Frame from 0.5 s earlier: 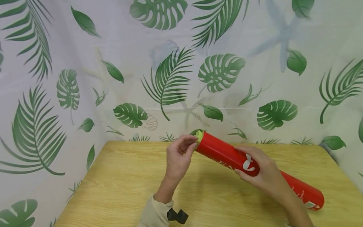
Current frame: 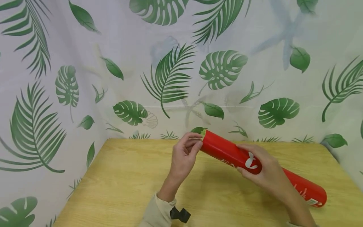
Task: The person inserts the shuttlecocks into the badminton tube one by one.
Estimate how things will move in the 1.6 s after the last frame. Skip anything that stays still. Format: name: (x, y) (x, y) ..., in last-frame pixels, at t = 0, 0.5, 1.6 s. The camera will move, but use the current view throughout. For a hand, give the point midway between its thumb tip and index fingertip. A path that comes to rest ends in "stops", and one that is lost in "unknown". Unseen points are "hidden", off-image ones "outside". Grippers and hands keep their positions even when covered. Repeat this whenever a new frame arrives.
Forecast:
red badminton tube: (262, 168) (264, 169) (243, 181)
left hand: (207, 139) (208, 140) (160, 145)
right hand: (239, 154) (239, 154) (214, 163)

